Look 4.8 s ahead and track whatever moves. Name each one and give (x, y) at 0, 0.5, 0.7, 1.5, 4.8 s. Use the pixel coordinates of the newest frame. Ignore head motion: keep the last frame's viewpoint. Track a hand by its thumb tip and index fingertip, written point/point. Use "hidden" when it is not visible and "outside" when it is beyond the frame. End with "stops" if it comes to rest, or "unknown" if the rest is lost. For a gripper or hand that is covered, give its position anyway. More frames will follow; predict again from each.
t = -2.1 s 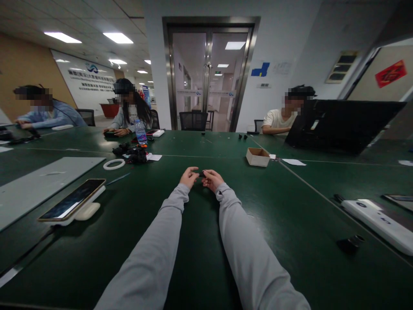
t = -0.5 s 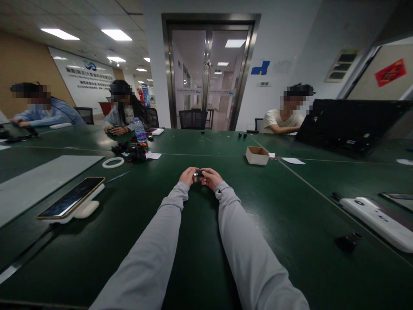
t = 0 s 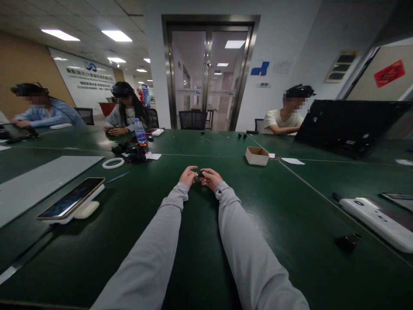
small black connector with metal end: (350, 241) (350, 241) (350, 241) (350, 241) (240, 183)
right hand: (201, 173)/(201, 171) (202, 174)/(201, 171) (202, 174)/(201, 171) (202, 174)/(201, 171) (234, 188)/(234, 184)

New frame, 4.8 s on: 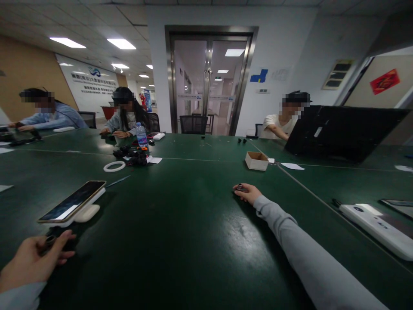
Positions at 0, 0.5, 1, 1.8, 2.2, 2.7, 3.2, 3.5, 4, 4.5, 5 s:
small black connector with metal end: (240, 188) (219, 179) (208, 177) (199, 177) stops
right hand: (234, 193)/(234, 189) (213, 183)/(216, 179) (201, 180)/(206, 178) (201, 177)/(202, 174) stops

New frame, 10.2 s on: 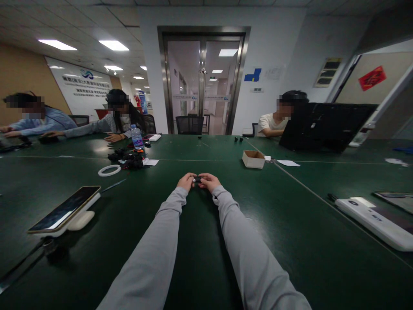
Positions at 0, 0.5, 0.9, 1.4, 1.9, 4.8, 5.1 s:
small black connector with metal end: (49, 246) (49, 246) (49, 246) (49, 246) (49, 246) (194, 180) (197, 176)
left hand: (192, 179)/(196, 176) (193, 178)/(196, 177) (193, 178)/(197, 176) (194, 177)/(195, 179) (194, 173)/(194, 185) (197, 179)/(194, 175) (198, 174)/(195, 172)

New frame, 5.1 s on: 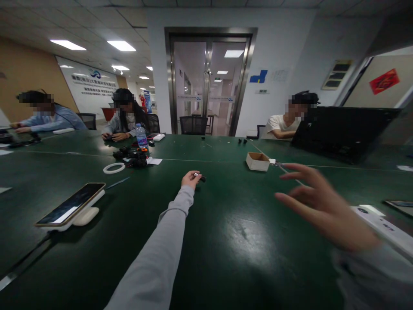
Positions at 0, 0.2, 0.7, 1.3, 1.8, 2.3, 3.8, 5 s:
right hand: (280, 200)/(284, 171) (205, 179)/(211, 170) (205, 173)/(205, 174) (204, 176)/(204, 173) stops

